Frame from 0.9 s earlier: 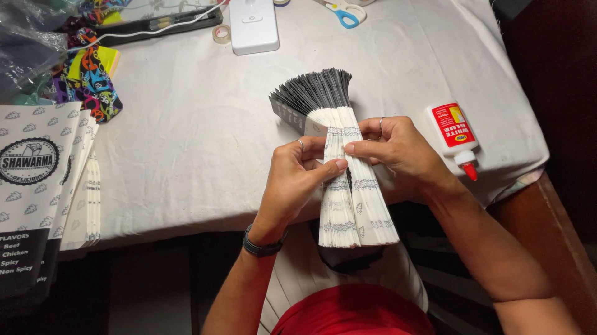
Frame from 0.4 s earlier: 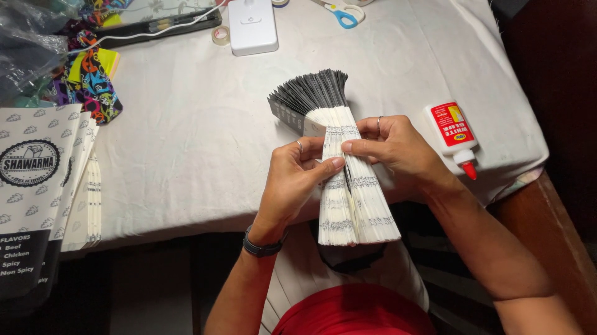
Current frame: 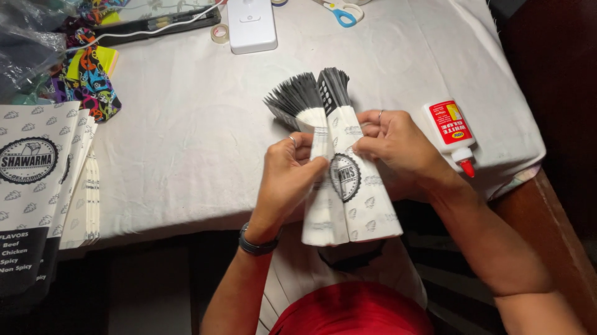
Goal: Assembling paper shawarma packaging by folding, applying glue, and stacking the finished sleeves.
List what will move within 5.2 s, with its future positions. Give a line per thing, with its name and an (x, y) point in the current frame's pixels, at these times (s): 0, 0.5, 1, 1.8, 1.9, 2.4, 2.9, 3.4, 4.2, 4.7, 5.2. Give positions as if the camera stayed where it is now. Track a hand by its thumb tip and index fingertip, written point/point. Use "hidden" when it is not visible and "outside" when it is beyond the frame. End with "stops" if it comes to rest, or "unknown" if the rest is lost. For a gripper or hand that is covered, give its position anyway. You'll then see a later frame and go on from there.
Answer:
stack of black-and-white shawarma sleeves: (338, 156) (326, 136) (311, 102) (340, 93) (342, 94) (346, 111) (341, 97) (330, 88) (328, 115) (301, 138) (302, 144)
left hand: (325, 161)/(329, 142) (286, 161)/(280, 129) (312, 128)/(279, 85) (336, 133)/(282, 74) (331, 131)/(281, 70) (360, 168)/(283, 71) (359, 172)/(271, 65) (347, 143)/(267, 65) (357, 143)/(295, 81) (253, 74)/(205, 22) (221, 127)/(173, 127)
right hand: (354, 150)/(343, 127) (363, 118)/(354, 83) (330, 109)/(356, 41) (346, 124)/(360, 75) (351, 126)/(370, 81) (351, 153)/(345, 120) (332, 153)/(336, 116) (340, 137)/(326, 118) (336, 139)/(346, 125) (327, 143)/(321, 130) (336, 140)/(327, 132)

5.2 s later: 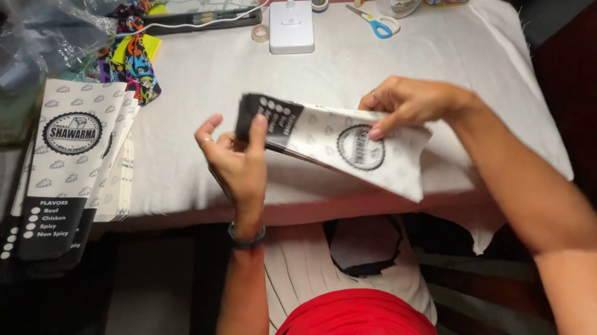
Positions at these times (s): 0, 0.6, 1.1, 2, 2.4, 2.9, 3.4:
stack of black-and-white shawarma sleeves: (336, 144) (347, 135) (343, 127) (336, 138) (344, 136) (347, 72) (347, 78)
left hand: (262, 120)/(217, 116) (308, 132)/(315, 107) (309, 130)/(308, 106) (293, 130)/(268, 107) (285, 119)/(234, 97) (320, 103)/(310, 77) (340, 129)/(308, 79)
right hand: (369, 143)/(360, 135) (358, 121)/(345, 88) (331, 149)/(331, 110) (346, 145)/(352, 116) (349, 143)/(346, 117) (334, 126)/(350, 96) (327, 142)/(340, 98)

